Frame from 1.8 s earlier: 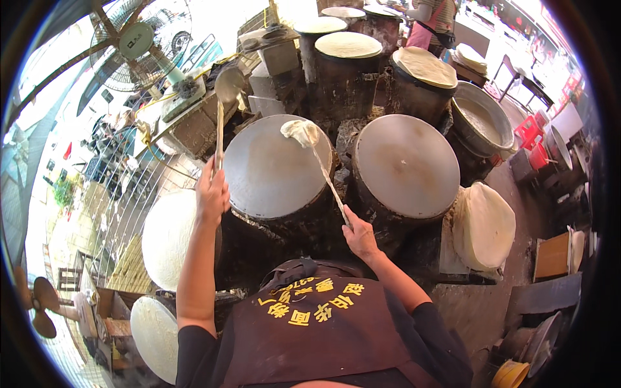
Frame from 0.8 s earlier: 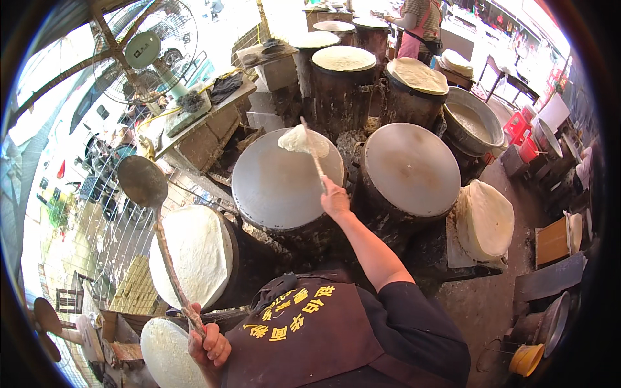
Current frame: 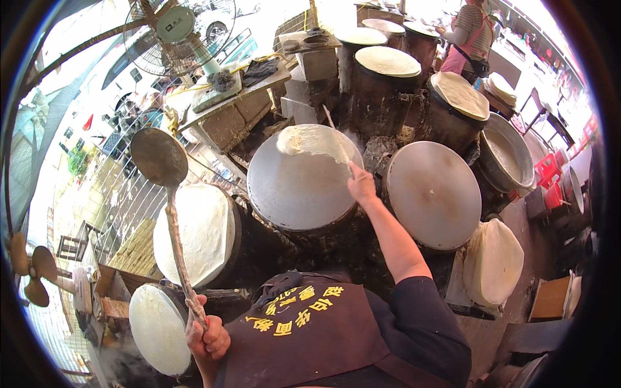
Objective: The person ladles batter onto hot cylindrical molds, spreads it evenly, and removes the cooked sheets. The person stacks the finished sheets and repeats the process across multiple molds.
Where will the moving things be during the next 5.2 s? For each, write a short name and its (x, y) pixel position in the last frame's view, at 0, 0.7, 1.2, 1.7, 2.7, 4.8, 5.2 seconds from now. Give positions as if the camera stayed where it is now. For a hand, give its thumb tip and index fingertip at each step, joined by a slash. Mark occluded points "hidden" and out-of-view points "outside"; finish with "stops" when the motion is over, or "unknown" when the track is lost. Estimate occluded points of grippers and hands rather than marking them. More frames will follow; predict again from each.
long-handled metal ladle: (174, 218) (176, 217) (178, 227) (182, 232) (179, 229) (215, 245) (222, 240)
flat wooden spreading stick: (340, 141) (286, 168) (301, 165) (313, 155) (290, 175) (327, 229) (348, 198)
left hand: (192, 323)/(199, 296) (204, 329)/(206, 299) (210, 333)/(215, 306) (216, 336)/(221, 309) (220, 342)/(224, 315) (197, 329)/(215, 305) (208, 332)/(221, 304)
right hand: (348, 180)/(342, 162) (328, 189)/(317, 175) (339, 180)/(325, 168) (341, 166)/(329, 156) (339, 169)/(326, 168) (342, 260)/(340, 242) (370, 241)/(369, 225)

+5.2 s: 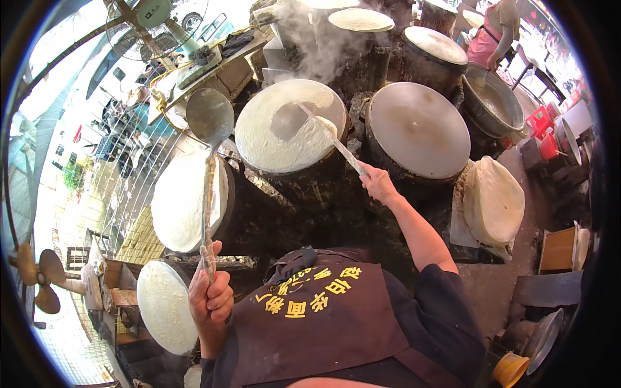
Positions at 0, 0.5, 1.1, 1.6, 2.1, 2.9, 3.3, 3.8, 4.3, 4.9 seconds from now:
long-handled metal ladle: (210, 175) (223, 159) (233, 143) (232, 145) (227, 153) (229, 157) (233, 155) (235, 169) (250, 167) (255, 171)
flat wooden spreading stick: (333, 139) (334, 121) (327, 112) (326, 111) (331, 111) (332, 139) (321, 113) (314, 127) (301, 131) (335, 166)
left hand: (200, 273)/(214, 245) (214, 259)/(228, 233) (221, 248)/(236, 225) (224, 253)/(237, 227) (223, 252)/(239, 226) (229, 255)/(243, 228) (233, 255)/(249, 228) (234, 261)/(246, 235) (252, 244)/(263, 221) (260, 197)/(262, 192)
right hand: (361, 179)/(358, 163) (356, 153)/(353, 139) (337, 130)/(336, 122) (339, 135)/(335, 117) (343, 140)/(338, 125) (355, 189)/(350, 167) (341, 154)/(335, 135) (336, 147)/(324, 131) (334, 142)/(317, 134) (364, 198)/(356, 179)

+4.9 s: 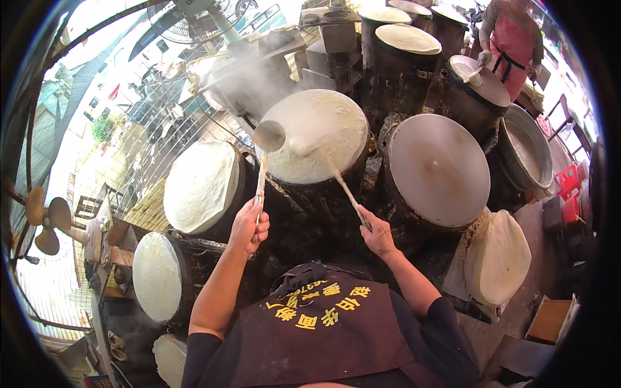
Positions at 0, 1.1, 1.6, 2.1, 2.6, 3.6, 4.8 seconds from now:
long-handled metal ladle: (262, 177) (235, 192) (243, 234) (236, 254) (224, 278) (193, 283) (202, 308)
flat wooden spreading stick: (344, 187) (326, 203) (341, 192) (297, 211) (311, 196) (196, 342) (215, 362)
thin round cooked sheet: (202, 186) (202, 186) (202, 186) (202, 186) (202, 186) (197, 187) (279, 246)
left hand: (260, 203)/(265, 198) (221, 247)/(239, 230) (224, 284)/(242, 269) (225, 301)/(232, 286) (224, 316)/(226, 299) (202, 327)/(205, 313) (207, 354)/(213, 342)
right hand: (365, 226)/(362, 206) (355, 254)/(351, 233) (364, 242)/(358, 221) (342, 255)/(331, 237) (339, 243)/(328, 224) (238, 206)/(224, 202) (306, 270)/(309, 270)

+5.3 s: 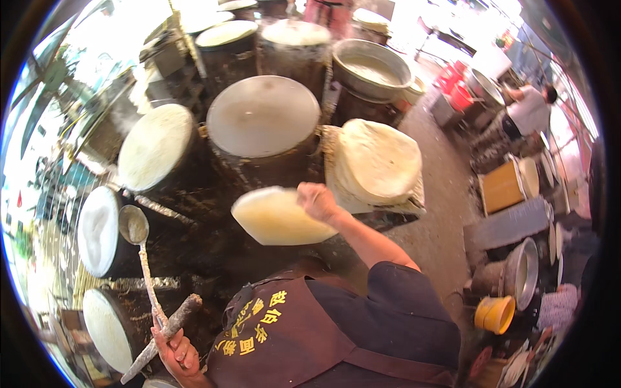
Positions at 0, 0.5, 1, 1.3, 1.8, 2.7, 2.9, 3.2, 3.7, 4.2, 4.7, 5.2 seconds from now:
long-handled metal ladle: (146, 272) (197, 211) (225, 219) (227, 249) (225, 292) outside outside outside outside outside outside outside
flat wooden spreading stick: (163, 337) (213, 287) (237, 302) (225, 335) (230, 325) (278, 147) (250, 200) (240, 268) outside outside outside outside
thin round cooked sheet: (283, 215) (372, 156) (374, 159) stops
left hand: (150, 332)/(160, 320) (191, 287)/(221, 297) (228, 290)/(238, 279) (241, 295)/(236, 284) (275, 334)/(268, 321) outside outside outside outside outside outside outside
right hand: (301, 198)/(304, 198) (413, 161)/(412, 159) (407, 152)/(415, 145) (291, 267)/(266, 253) (322, 337)/(275, 319) (307, 176)/(295, 161) (306, 203)/(288, 195) (294, 261)/(277, 258) (298, 356)/(281, 367) outside (170, 387)/(153, 373) (157, 386)/(157, 383)

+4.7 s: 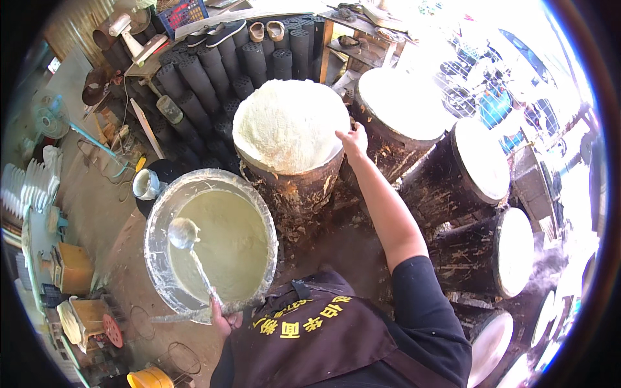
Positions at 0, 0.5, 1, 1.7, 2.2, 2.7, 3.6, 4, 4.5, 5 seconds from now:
long-handled metal ladle: (197, 264) (195, 285) (203, 269) (191, 253) (215, 239) (237, 246) (250, 274) (255, 275) (230, 272) (236, 281)
flat wooden spreading stick: (204, 312) (211, 331) (212, 317) (196, 296) (200, 269) (240, 261) hidden hidden (211, 294) (205, 299)
thin round cooked sheet with ragged edge: (291, 126) (288, 126) (296, 111) (372, 226) outside outside outside stops
left hand: (212, 301)/(215, 291) (215, 313)/(218, 303) (220, 303)/(224, 292) (197, 287)/(205, 275) (209, 257)/(220, 254) (232, 247)/(232, 266) (279, 267)/(277, 284) (289, 269)/(286, 285) (222, 276)/(225, 291) (226, 303)/(236, 315)
right hand: (335, 133)/(354, 125) (334, 111)/(335, 112) (342, 113)/(341, 113) (418, 232)/(423, 221) outside outside (436, 384)/(435, 384) outside outside (242, 327)/(237, 306)

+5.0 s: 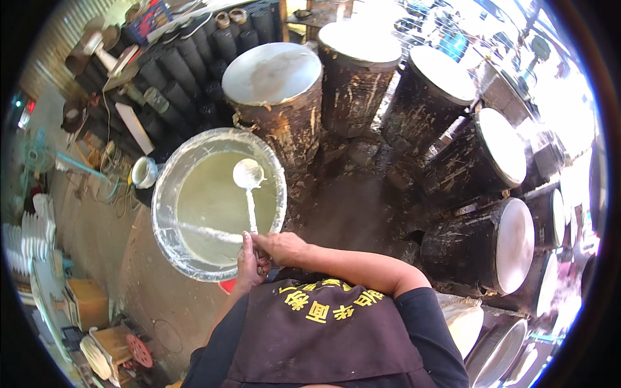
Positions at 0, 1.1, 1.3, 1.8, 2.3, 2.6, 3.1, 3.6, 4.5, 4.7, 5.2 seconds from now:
long-handled metal ladle: (251, 206) (232, 218) (249, 216) (261, 240) (253, 242) (250, 241) (257, 237) (210, 198) (228, 172) (235, 154) (264, 91)
flat wooden spreading stick: (223, 236) (346, 135) (331, 155) (303, 225) (322, 208) (335, 206) (310, 230) (300, 193) (285, 152) (296, 144) (307, 96)
left hand: (246, 234)/(257, 246) (238, 260)/(230, 245) (236, 259)/(234, 240) (259, 271)/(263, 266) (250, 278)/(244, 261) (236, 278)/(233, 260) (260, 267)/(264, 261) (226, 270)/(225, 243) (230, 219)/(229, 205) (233, 194)/(234, 180) (269, 122)/(262, 114)
right hand: (267, 257)/(257, 237) (347, 186)/(351, 170) (343, 211)/(345, 195) (352, 260)/(344, 242) (370, 247)/(362, 229) (374, 252)/(369, 234) (357, 265)/(347, 246) (368, 248)/(357, 227) (342, 193)/(330, 173) (345, 183)/(336, 163) (357, 133)/(350, 117)

